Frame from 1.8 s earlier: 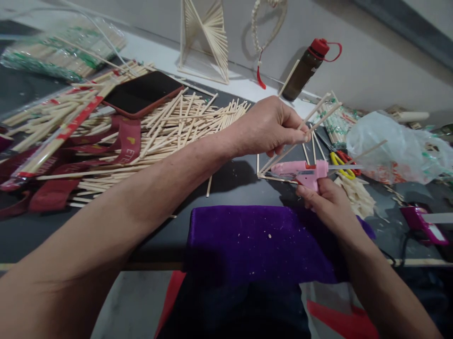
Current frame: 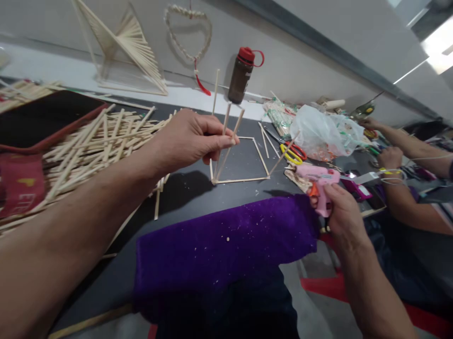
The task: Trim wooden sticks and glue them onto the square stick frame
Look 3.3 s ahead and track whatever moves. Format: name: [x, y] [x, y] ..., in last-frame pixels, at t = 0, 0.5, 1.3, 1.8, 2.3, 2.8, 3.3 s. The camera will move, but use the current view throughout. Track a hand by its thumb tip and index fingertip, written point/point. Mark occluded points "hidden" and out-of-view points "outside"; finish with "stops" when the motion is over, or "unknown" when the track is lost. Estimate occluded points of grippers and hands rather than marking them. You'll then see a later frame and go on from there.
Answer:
pink hot glue gun: [319, 180] [309, 179] [324, 181] stops
left hand: [235, 143]/[233, 150] [236, 144]/[237, 150] [235, 144]/[238, 149] [235, 145]/[235, 150] [226, 157]/[225, 161] [213, 181]/[215, 182] [214, 182]/[214, 184]
right hand: [320, 184]/[316, 187] [311, 185]/[315, 185] [252, 159]/[247, 149] [240, 132]/[241, 139] [247, 133]/[248, 140] [232, 154]/[235, 160] [226, 162]/[229, 167]

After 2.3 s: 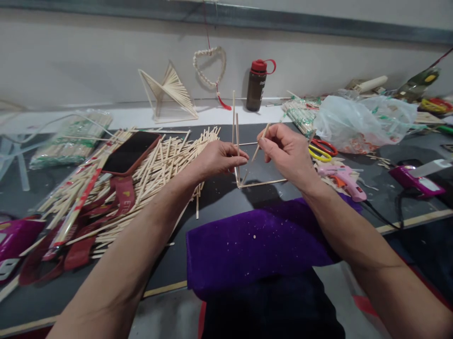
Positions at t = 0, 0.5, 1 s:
left hand: [246, 163]/[246, 166] [238, 184]/[240, 185] [239, 186]/[240, 187]
right hand: [261, 141]/[263, 146] [251, 160]/[254, 164] [247, 167]/[250, 171]

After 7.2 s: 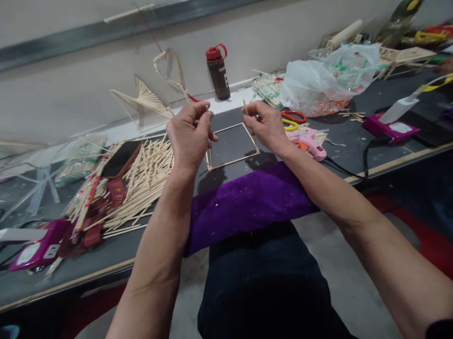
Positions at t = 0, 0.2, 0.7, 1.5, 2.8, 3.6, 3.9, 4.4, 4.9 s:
thin wooden stick: [210, 139] [210, 140] [212, 139] [218, 138] stops
left hand: [210, 114]/[213, 107] [211, 112]/[210, 103] [216, 108]/[223, 108] [230, 110]/[232, 108] [231, 111]/[232, 105] [236, 111]/[234, 105] [240, 113]/[238, 104] [235, 116]/[240, 106] [234, 117]/[237, 108]
right hand: [245, 118]/[243, 116] [246, 116]/[243, 118] [244, 115]/[243, 122] [241, 117]/[241, 121] [237, 112]/[234, 118] [233, 117]/[233, 124] [234, 116]/[232, 124] [233, 118]/[233, 124] [233, 120]/[233, 126]

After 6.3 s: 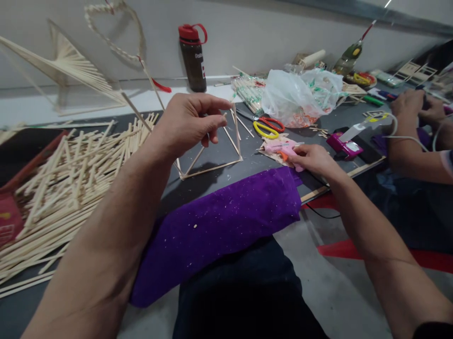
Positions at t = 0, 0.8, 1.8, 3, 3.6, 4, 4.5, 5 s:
pink hot glue gun: [287, 151] [301, 139] [276, 133] [275, 133] [271, 131] [273, 132] stops
left hand: [226, 124]/[234, 110] [225, 129]/[232, 123] [223, 137]/[224, 134] stops
right hand: [288, 158]/[294, 160] [303, 142]/[295, 147] [279, 143]/[274, 146] [279, 143]/[273, 146] [276, 140]/[272, 144] [279, 142]/[273, 146] [279, 145]/[273, 149] [278, 144]/[276, 149]

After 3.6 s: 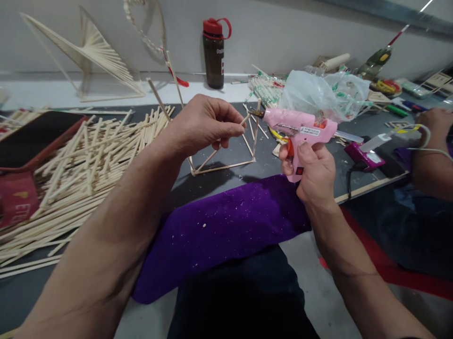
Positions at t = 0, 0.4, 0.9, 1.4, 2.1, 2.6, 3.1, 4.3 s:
pink hot glue gun: [299, 132] [301, 133] [303, 136] [303, 135] [311, 142] [320, 150] [314, 154] [314, 157]
right hand: [301, 143]/[294, 147] [304, 145]/[295, 148] [304, 148]/[295, 152] [303, 147]/[298, 152] [310, 150]/[303, 152] [319, 150]/[317, 154] [320, 154]/[325, 152] [248, 116]/[242, 115]

